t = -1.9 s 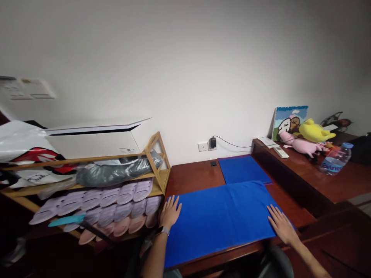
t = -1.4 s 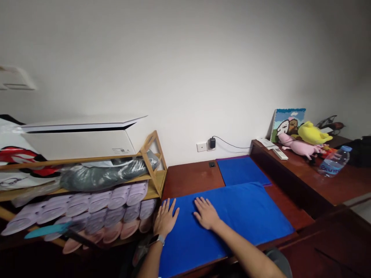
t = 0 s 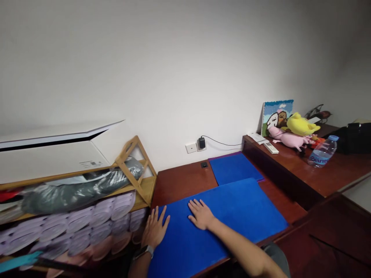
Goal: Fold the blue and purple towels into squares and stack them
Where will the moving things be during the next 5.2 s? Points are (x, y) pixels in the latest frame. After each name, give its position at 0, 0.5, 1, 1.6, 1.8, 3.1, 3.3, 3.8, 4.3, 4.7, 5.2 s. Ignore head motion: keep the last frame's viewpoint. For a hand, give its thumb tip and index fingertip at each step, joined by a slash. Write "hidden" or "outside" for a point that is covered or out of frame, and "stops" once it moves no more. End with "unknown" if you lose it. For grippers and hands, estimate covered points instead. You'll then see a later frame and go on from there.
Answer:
left hand: (167, 217)/(164, 207) (167, 216)/(164, 206) (167, 217)/(164, 206) (167, 216)/(164, 206) (166, 216)/(163, 206) (167, 216)/(163, 206) (168, 215)/(165, 205) (183, 245)/(181, 229) stops
right hand: (191, 214)/(190, 201) (244, 186)/(244, 179) (231, 188)/(230, 179) (240, 188)/(239, 181) (253, 185)/(254, 178) (248, 185)/(248, 178) (236, 191)/(234, 182) (204, 230)/(203, 214) (268, 203)/(268, 194) (205, 222)/(204, 207) (251, 197)/(251, 189)

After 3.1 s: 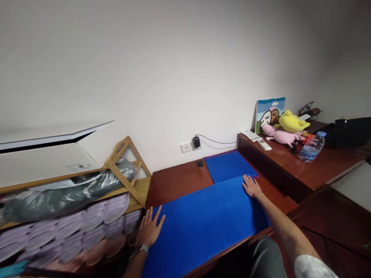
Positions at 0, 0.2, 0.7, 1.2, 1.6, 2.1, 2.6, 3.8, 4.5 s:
left hand: (162, 216)/(158, 206) (163, 215)/(160, 205) (179, 244)/(176, 229) (179, 243)/(176, 227) (179, 244)/(176, 228) (178, 244)/(176, 228) (164, 218)/(161, 210) (161, 215)/(159, 205) (162, 214)/(159, 205)
right hand: (243, 183)/(243, 175) (230, 189)/(229, 180) (199, 228)/(199, 213) (261, 199)/(261, 190) (200, 220)/(199, 206) (246, 193)/(246, 186) (249, 192)/(250, 185) (246, 182)/(247, 174) (191, 213)/(189, 201)

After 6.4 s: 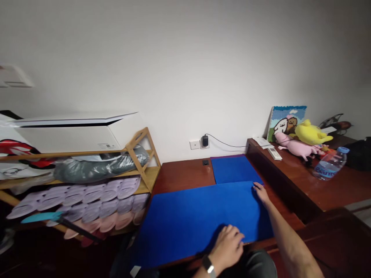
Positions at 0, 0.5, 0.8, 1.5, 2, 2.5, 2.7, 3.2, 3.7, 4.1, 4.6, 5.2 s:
blue towel: (206, 219) (203, 214) (199, 216) (174, 229) (174, 230) (173, 230) (172, 232) (177, 210) (179, 236) (186, 229) (174, 246) (184, 230)
left hand: (240, 243)/(245, 239) (278, 235)/(280, 226) (262, 225)/(266, 224) (138, 257)/(140, 250) unknown
right hand: (254, 185)/(252, 183) (252, 183)/(251, 183) (252, 180)/(252, 181) (164, 188)/(159, 188) (157, 202)/(153, 201) (158, 196)/(158, 195) (169, 189)/(173, 188) (215, 174)/(220, 173) (227, 184)/(234, 184) (232, 188)/(240, 189) (234, 196)/(240, 198) (209, 175)/(215, 178)

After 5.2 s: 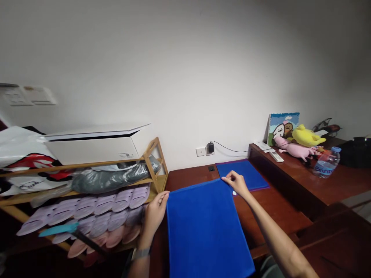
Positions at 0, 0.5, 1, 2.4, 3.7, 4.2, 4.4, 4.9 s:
blue towel: (206, 227) (202, 215) (195, 221) stops
left hand: (166, 192)/(169, 191) (194, 222)/(195, 211) (200, 241)/(196, 230) (194, 230)/(195, 217) (180, 205)/(177, 198) (207, 205)/(205, 197) (186, 209)/(184, 200) (181, 211)/(179, 202)
right hand: (222, 176)/(226, 180) (210, 218)/(212, 208) (210, 209)/(208, 200) (213, 209)/(215, 199) (211, 200)/(214, 191) stops

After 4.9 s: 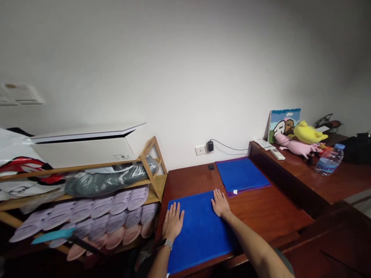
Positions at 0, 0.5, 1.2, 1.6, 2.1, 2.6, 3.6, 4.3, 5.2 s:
blue towel: (198, 227) (198, 227) (198, 227) (198, 227) (198, 227) (198, 227) (201, 231) (249, 230) (239, 163)
left hand: (181, 212)/(178, 203) (203, 203)/(201, 195) (200, 214)/(198, 202) (178, 229)/(173, 219) (206, 229)/(204, 214) (168, 242)/(168, 230) outside/(161, 268) (205, 203)/(202, 199) (225, 172)/(226, 172)
right hand: (212, 199)/(214, 190) (212, 199)/(214, 191) (214, 213)/(215, 202) (214, 215)/(216, 203) (217, 230)/(218, 216) (217, 230)/(217, 216) (242, 246)/(234, 242) (301, 202)/(293, 199) (267, 165)/(264, 164)

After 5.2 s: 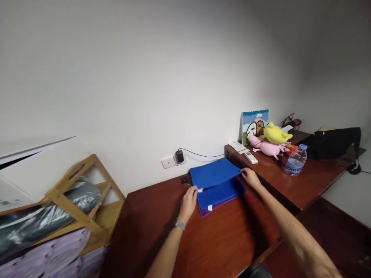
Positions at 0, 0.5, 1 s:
blue towel: (214, 174) (217, 183) (217, 184)
left hand: (196, 191)/(198, 189) (200, 209)/(204, 207) (199, 220)/(200, 211)
right hand: (242, 173)/(240, 172) (244, 191)/(241, 189) (244, 191)/(243, 187)

